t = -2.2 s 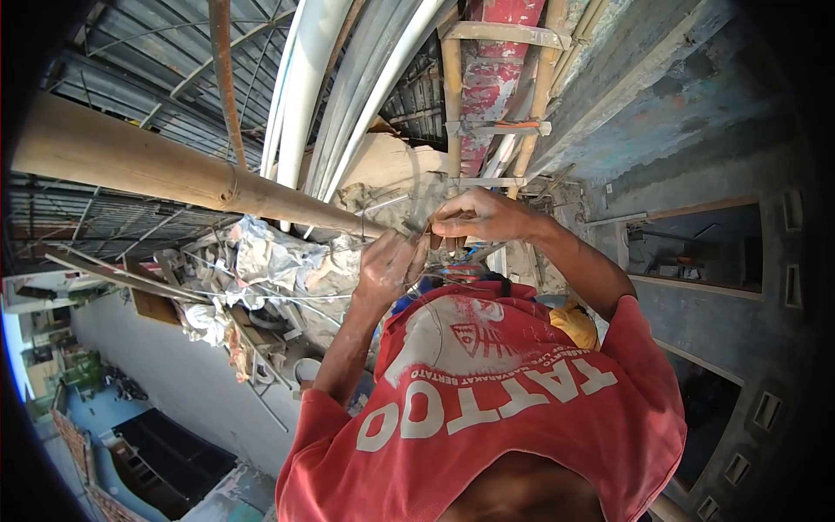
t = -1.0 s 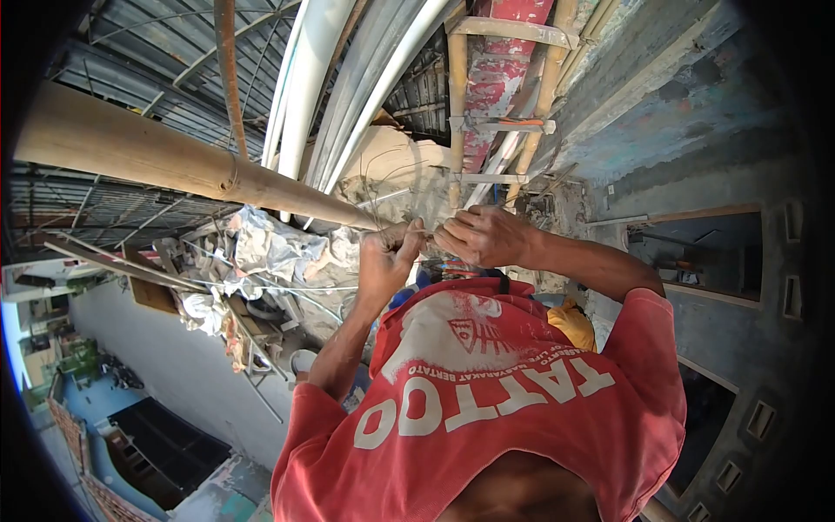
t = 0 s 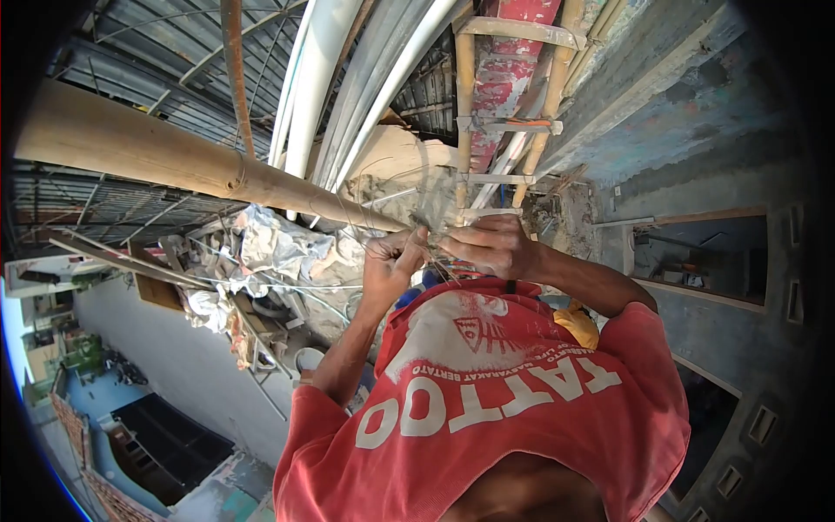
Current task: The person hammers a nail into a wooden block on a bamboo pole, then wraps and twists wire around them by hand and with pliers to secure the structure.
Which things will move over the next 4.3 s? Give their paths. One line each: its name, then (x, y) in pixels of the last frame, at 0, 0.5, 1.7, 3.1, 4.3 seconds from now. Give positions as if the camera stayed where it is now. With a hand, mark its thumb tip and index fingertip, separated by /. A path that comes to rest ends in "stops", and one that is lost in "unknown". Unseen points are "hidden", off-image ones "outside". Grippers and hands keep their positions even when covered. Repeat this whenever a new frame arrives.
twisted tie wire: (432, 243) (438, 238) (450, 230) (452, 264) (448, 259)
bunch of thin wire pieces: (398, 243) (400, 240) (422, 251) (409, 245) (407, 248)
left hand: (424, 233)/(424, 259) (430, 225)/(432, 252) (439, 239)/(429, 225) (444, 272)/(449, 260) (439, 249)/(441, 266)
right hand: (454, 253)/(444, 240) (458, 246)/(455, 236) (473, 238)/(464, 230) (464, 276)/(470, 271) (455, 271)/(465, 268)

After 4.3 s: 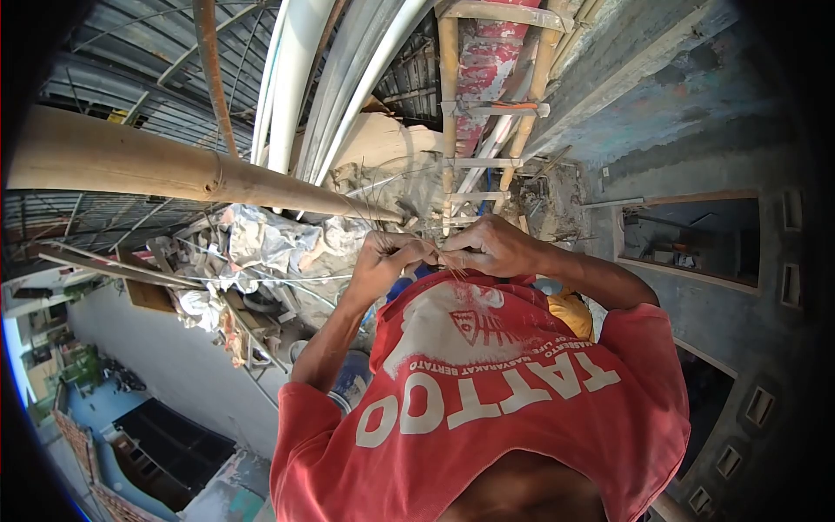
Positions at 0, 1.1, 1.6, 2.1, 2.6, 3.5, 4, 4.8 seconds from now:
twisted tie wire: (437, 251) (442, 250) (437, 267) (436, 241) (435, 241) (437, 252) (438, 264) (434, 243)
bunch of thin wire pieces: (394, 241) (402, 259) (399, 252) (401, 267) (403, 257) (398, 265) stops
left hand: (428, 242)/(430, 258) (415, 267)/(429, 251) (427, 273)/(430, 270) (427, 256)/(425, 226) (425, 252)/(423, 237) (425, 269)/(427, 250) (434, 264)/(433, 280) (407, 257)/(426, 236)
right hand: (445, 263)/(455, 258) (452, 263)/(456, 263) (454, 274)/(458, 268) (447, 231)/(468, 253) (448, 252)/(456, 255) (450, 263)/(458, 269) (455, 275)/(461, 268) (452, 257)/(449, 248)

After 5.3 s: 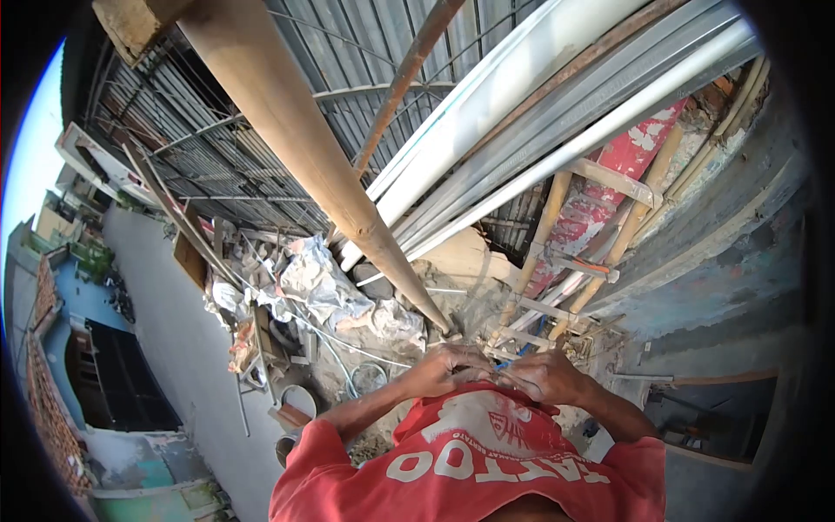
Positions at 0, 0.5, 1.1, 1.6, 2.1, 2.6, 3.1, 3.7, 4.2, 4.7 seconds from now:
twisted tie wire: (497, 369) (489, 347) (476, 314) (368, 252) outside hidden hidden hidden hidden hidden
bunch of thin wire pieces: hidden hidden (402, 337) (240, 301) (79, 157) hidden hidden hidden hidden hidden
left hand: (483, 376)/(490, 372) (473, 359)/(474, 351) (432, 330)/(440, 327) (199, 259)/(241, 228) (59, 122)/(81, 107) unknown
right hand: (510, 385)/(508, 376) (502, 366)/(494, 351) (524, 310)/(512, 300) (533, 241)/(502, 233) unknown

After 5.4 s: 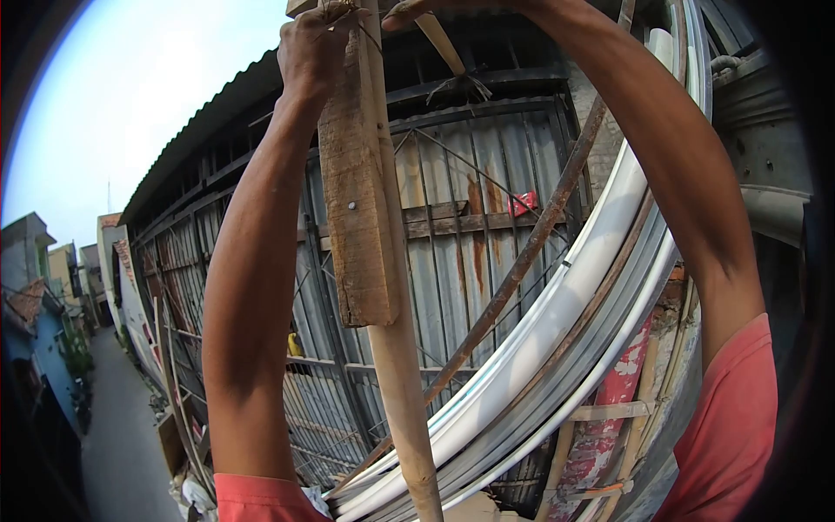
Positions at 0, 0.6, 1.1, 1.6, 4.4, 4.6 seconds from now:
twisted tie wire: (364, 22) (361, 25) (360, 28) (349, 9) hidden hidden
bunch of thin wire pieces: (320, 26) hidden hidden hidden hidden (252, 501)
left hand: (359, 11)/(358, 6) (356, 6)/(352, 1) (353, 4)/(343, 5) (350, 3)/outside (236, 243)/(237, 239) (245, 485)/(253, 487)
right hand: (386, 9)/outside (409, 5)/(405, 4) (399, 31)/(405, 36) (363, 18)/(368, 24) (636, 355)/(623, 346) outside

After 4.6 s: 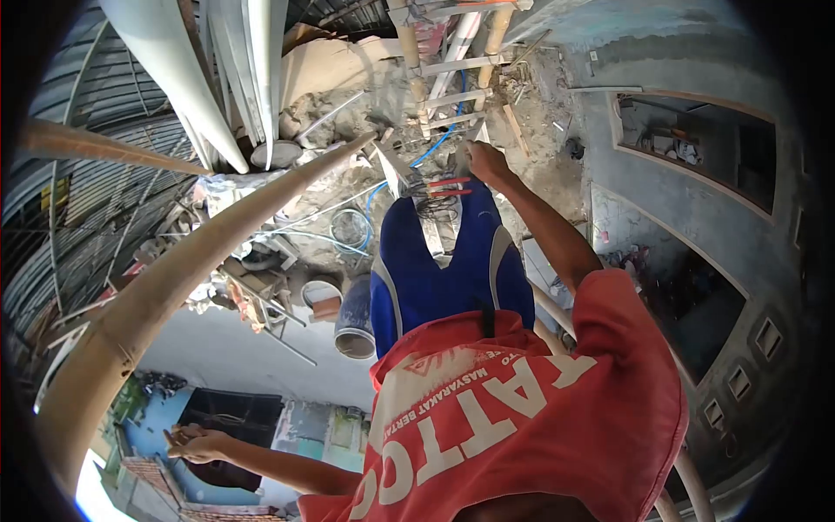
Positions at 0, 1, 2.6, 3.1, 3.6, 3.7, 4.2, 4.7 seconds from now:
bunch of thin wire pieces: (183, 441) (158, 447) hidden hidden hidden hidden hidden hidden
red-handled pliers: (446, 187) (471, 150) hidden hidden hidden hidden hidden hidden
left hand: (172, 459)/(168, 430) (132, 453)/(121, 432) unknown
right hand: (467, 151)/(466, 145) (478, 181)/(475, 170) unknown

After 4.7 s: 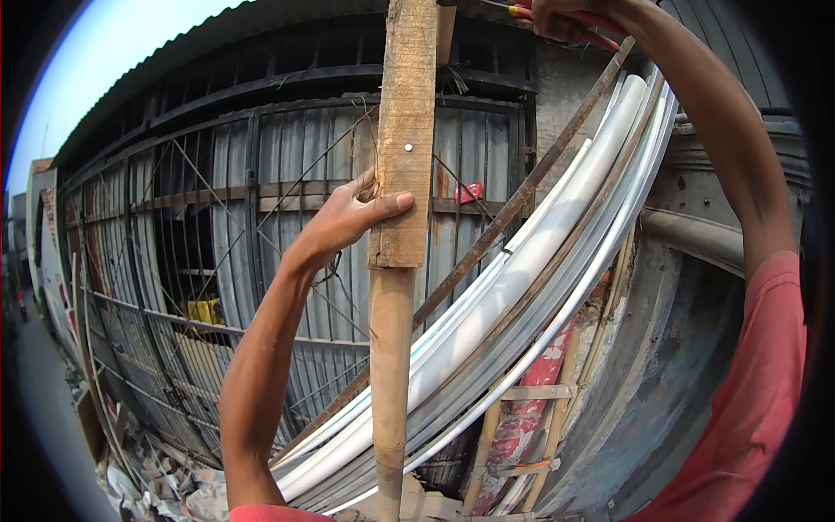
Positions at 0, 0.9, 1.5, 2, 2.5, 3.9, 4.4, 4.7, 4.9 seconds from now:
bunch of thin wire pieces: (355, 219) (361, 207) (363, 204) (364, 202) (364, 201) hidden hidden hidden (369, 203)
red-handled pliers: (541, 18) (535, 16) outside outside outside hidden hidden hidden hidden
right hand: (530, 30)/(547, 27) (527, 27)/(532, 8) (539, 1)/outside outside outside unknown

